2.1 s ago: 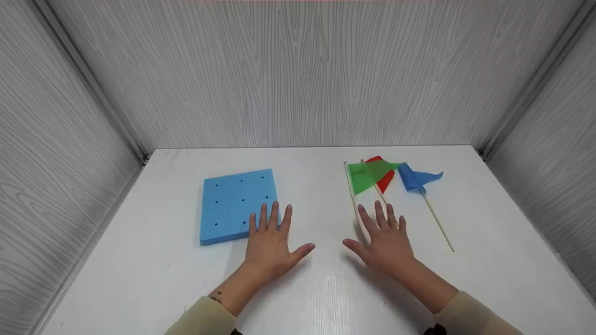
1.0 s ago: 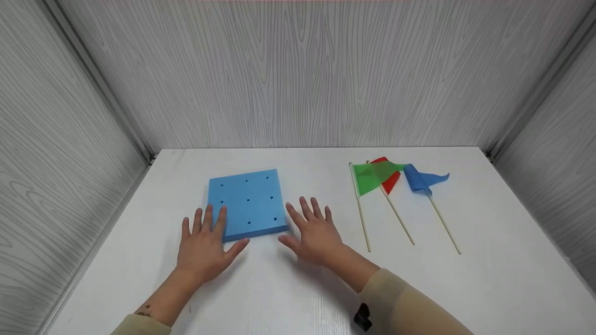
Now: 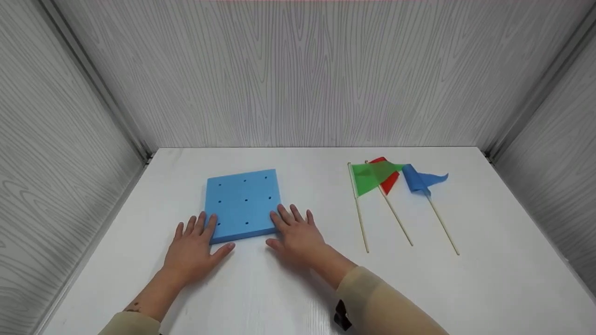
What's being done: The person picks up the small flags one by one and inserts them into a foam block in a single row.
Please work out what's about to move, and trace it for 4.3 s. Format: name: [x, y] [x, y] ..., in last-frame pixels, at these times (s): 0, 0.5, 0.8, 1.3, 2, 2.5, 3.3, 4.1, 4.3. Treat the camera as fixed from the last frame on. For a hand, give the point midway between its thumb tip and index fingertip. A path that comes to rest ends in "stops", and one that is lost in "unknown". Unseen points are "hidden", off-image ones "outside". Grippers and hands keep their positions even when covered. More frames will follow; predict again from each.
blue foam block: [245, 205] [265, 204] [279, 205] [297, 206] [314, 207] stops
left hand: [220, 225] [240, 225] unknown

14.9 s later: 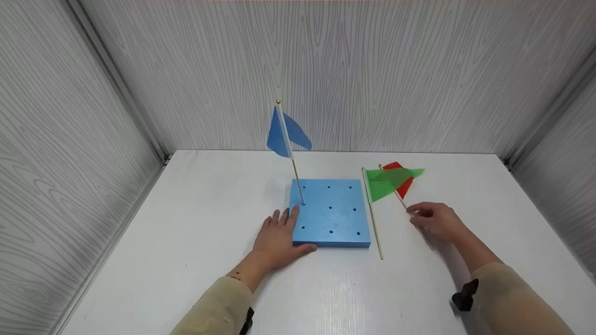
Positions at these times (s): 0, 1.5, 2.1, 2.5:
red flag: [400, 192] [420, 181] [423, 168] [407, 163]
right hand: [405, 211] [428, 197] [432, 187] [413, 186]

